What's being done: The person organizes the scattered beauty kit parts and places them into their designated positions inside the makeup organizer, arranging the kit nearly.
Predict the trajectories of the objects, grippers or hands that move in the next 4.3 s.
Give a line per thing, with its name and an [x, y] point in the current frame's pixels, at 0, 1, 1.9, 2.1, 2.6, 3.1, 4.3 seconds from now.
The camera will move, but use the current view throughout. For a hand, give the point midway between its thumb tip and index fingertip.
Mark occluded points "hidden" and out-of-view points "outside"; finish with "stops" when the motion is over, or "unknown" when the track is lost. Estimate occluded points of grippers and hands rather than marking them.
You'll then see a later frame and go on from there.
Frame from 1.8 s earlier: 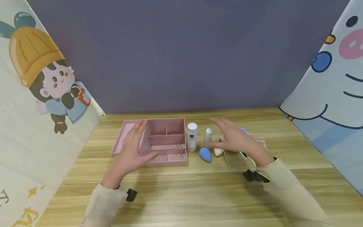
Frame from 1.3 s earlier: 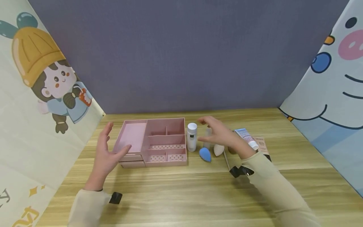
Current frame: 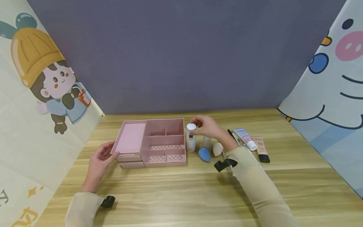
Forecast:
large white bottle with black label: [191, 137] [190, 133] [185, 121] [183, 117] [171, 114] [160, 114] [153, 124]
right hand: [191, 129] [190, 123] [184, 109] [181, 106] [169, 103] [158, 102] [151, 115]

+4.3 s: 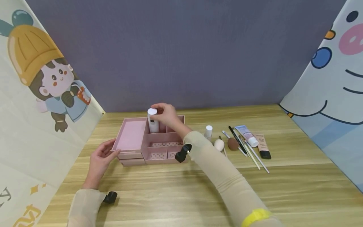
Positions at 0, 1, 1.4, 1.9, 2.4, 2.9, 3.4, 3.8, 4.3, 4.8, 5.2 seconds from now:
right hand: [151, 112] [150, 119] [150, 119] [153, 114] [161, 108] [172, 108] [186, 109] [199, 113] [209, 122] [212, 129] [212, 130]

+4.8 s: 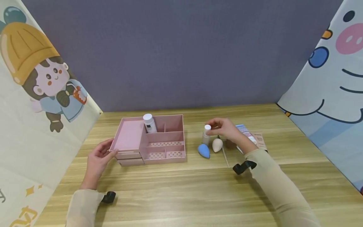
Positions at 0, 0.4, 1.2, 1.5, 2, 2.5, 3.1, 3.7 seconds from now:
small frosted bottle with white cap: [206, 135] [206, 135] [205, 132] [204, 128] [199, 120] [193, 115] [183, 113] [185, 101]
right hand: [209, 129] [209, 129] [207, 124] [206, 121] [200, 111] [192, 105] [181, 101] [174, 97]

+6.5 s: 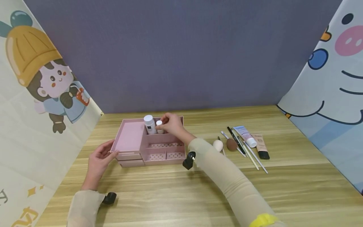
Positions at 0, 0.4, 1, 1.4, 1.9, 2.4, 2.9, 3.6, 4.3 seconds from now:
right hand: [159, 126] [159, 125] [162, 120] [168, 118] [178, 117] [196, 115] [215, 116] [236, 122] [241, 134]

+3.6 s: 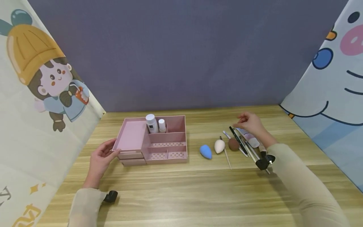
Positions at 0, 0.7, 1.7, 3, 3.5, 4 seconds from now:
white, blue and pink cream tube: [248, 137] [246, 139] [246, 132] [238, 121] [230, 118] [222, 116]
right hand: [238, 122] [243, 134] [243, 124] [241, 112] [234, 110] [227, 107]

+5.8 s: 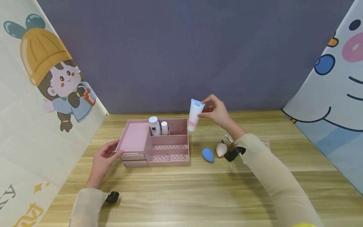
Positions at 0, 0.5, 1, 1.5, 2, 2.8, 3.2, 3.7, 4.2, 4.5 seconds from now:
white, blue and pink cream tube: [195, 115] [188, 115] [181, 117] [180, 120] [177, 123] [175, 128] stops
right hand: [202, 110] [197, 110] [189, 113] [186, 117] [183, 120] [181, 128] [179, 128] [179, 127] [179, 123] [181, 121]

